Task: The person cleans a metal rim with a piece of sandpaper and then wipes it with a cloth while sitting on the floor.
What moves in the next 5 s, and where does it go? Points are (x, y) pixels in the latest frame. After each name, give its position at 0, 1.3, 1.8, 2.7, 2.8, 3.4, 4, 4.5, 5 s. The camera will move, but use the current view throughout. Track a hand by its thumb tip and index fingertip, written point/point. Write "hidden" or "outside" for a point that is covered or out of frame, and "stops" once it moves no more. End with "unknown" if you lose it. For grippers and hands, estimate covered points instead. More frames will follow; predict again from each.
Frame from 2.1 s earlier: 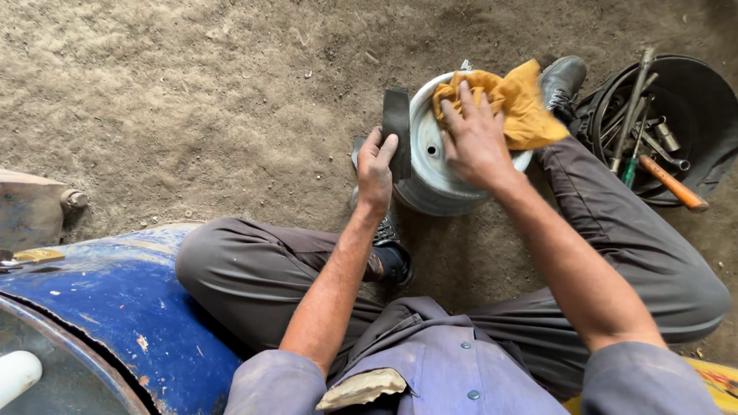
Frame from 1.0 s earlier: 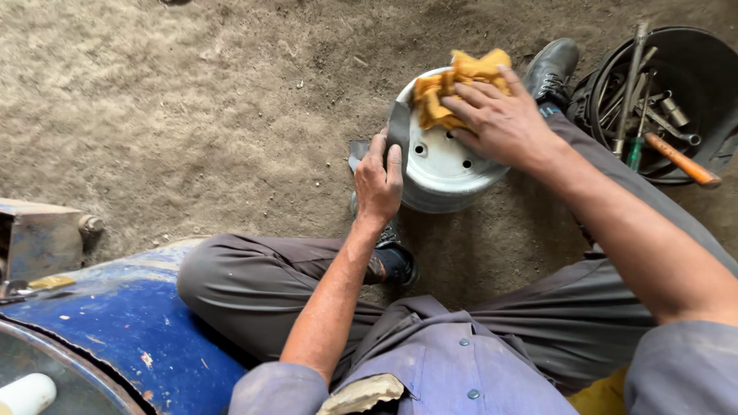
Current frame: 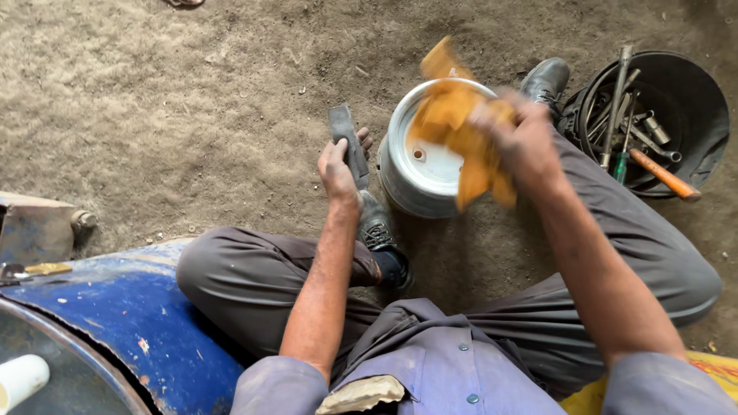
yellow cloth: (464, 129) (496, 93) (493, 157) (661, 123) stops
dark sandpaper strip: (347, 141) (347, 139) (355, 141) (400, 127) (423, 121) (424, 148) (419, 144) (409, 151) (424, 171)
left hand: (340, 140)/(354, 130) (345, 141)/(352, 129) (350, 142)/(359, 132) (398, 142)/(396, 130) (408, 142)/(410, 129) (408, 129)/(408, 129) (411, 117)/(411, 117) (408, 133)/(401, 129) (409, 153)/(415, 152)
right hand: (475, 117)/(471, 111) (498, 128)/(498, 92) (436, 175)/(420, 170) (594, 120)/(605, 91) (520, 127)/(522, 96) (468, 98)/(464, 99) (464, 105)/(459, 101) (459, 107)/(456, 100) (444, 121)/(444, 102)

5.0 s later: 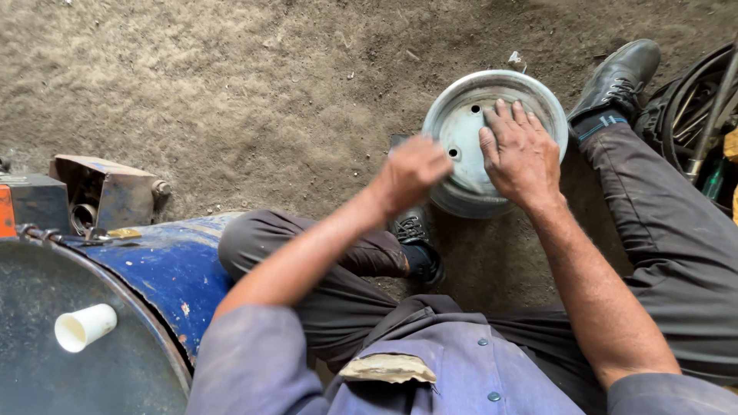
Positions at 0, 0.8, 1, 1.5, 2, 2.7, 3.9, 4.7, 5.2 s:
dark sandpaper strip: (455, 182) (470, 154) (479, 167) (492, 182) (476, 176) (490, 148) (478, 117) (492, 97) (492, 97)
left hand: (441, 163)/(447, 162) (440, 143)/(443, 144) (443, 180)/(452, 177) (452, 183)/(461, 184) (457, 178)/(462, 179) (471, 151)/(474, 151) (470, 159)/(446, 107) (467, 153)/(435, 104) (468, 155)/(438, 101)
right hand: (483, 130)/(488, 108) (494, 119)/(492, 108) (498, 117)/(497, 107) (522, 111)/(503, 109) (484, 185)/(485, 175) (501, 154)/(493, 149) (501, 124)/(490, 117) (469, 113)/(461, 101) (502, 100)/(498, 93)

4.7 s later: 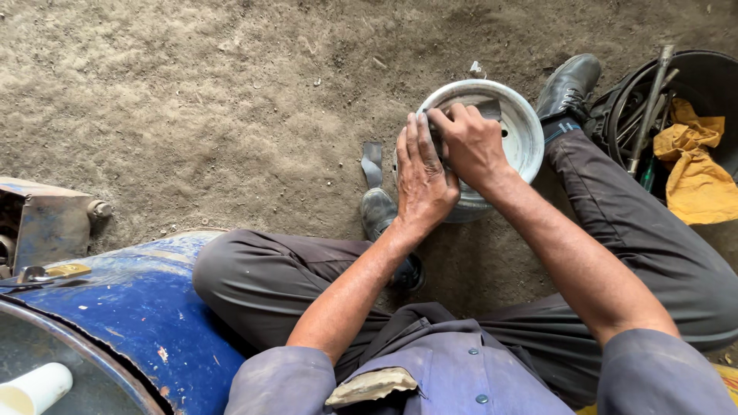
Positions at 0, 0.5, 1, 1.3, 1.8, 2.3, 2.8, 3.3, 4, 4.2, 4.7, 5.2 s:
dark sandpaper strip: (467, 113) (465, 112) (510, 109) (499, 112) (485, 117) (484, 123) (513, 114) (475, 121) (496, 114) (515, 142) (499, 125) (497, 123)
left hand: (445, 168)/(419, 118) (447, 170)/(422, 116) (447, 171)/(421, 118) (448, 168)/(420, 118) (451, 171)/(420, 119) (452, 171)/(417, 120) (450, 173)/(417, 121) (449, 175)/(420, 124) (450, 176)/(425, 123) (453, 177)/(428, 123) (452, 176)/(430, 124) (457, 177)/(435, 126)
right hand: (444, 128)/(437, 115) (474, 116)/(471, 109) (481, 117)/(481, 114) (455, 119)/(459, 117) (459, 124)/(458, 118) (447, 132)/(449, 129) (487, 112)/(485, 112) (476, 122)/(480, 113) (499, 125)/(498, 119) (531, 156)/(532, 151) (512, 134)/(512, 130) (497, 144)/(521, 113)

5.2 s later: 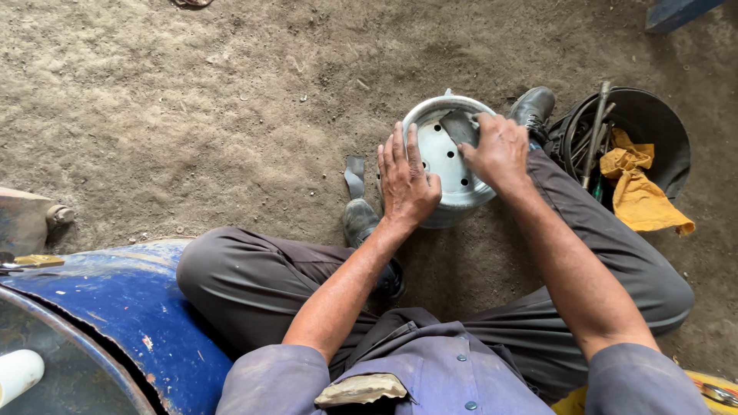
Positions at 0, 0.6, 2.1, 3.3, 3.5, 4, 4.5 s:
dark sandpaper strip: (460, 128) (505, 106) (472, 109) (493, 126) (485, 117) (497, 134) (498, 144)
left hand: (428, 174)/(409, 126) (445, 156)/(417, 111) (453, 140)/(425, 95) (451, 146)/(425, 97) stops
right hand: (461, 147)/(480, 120) (504, 114)/(513, 110) (469, 109)/(475, 103) (486, 132)/(492, 122) (481, 124)/(485, 113) (484, 139)/(499, 129) (486, 143)/(498, 136)

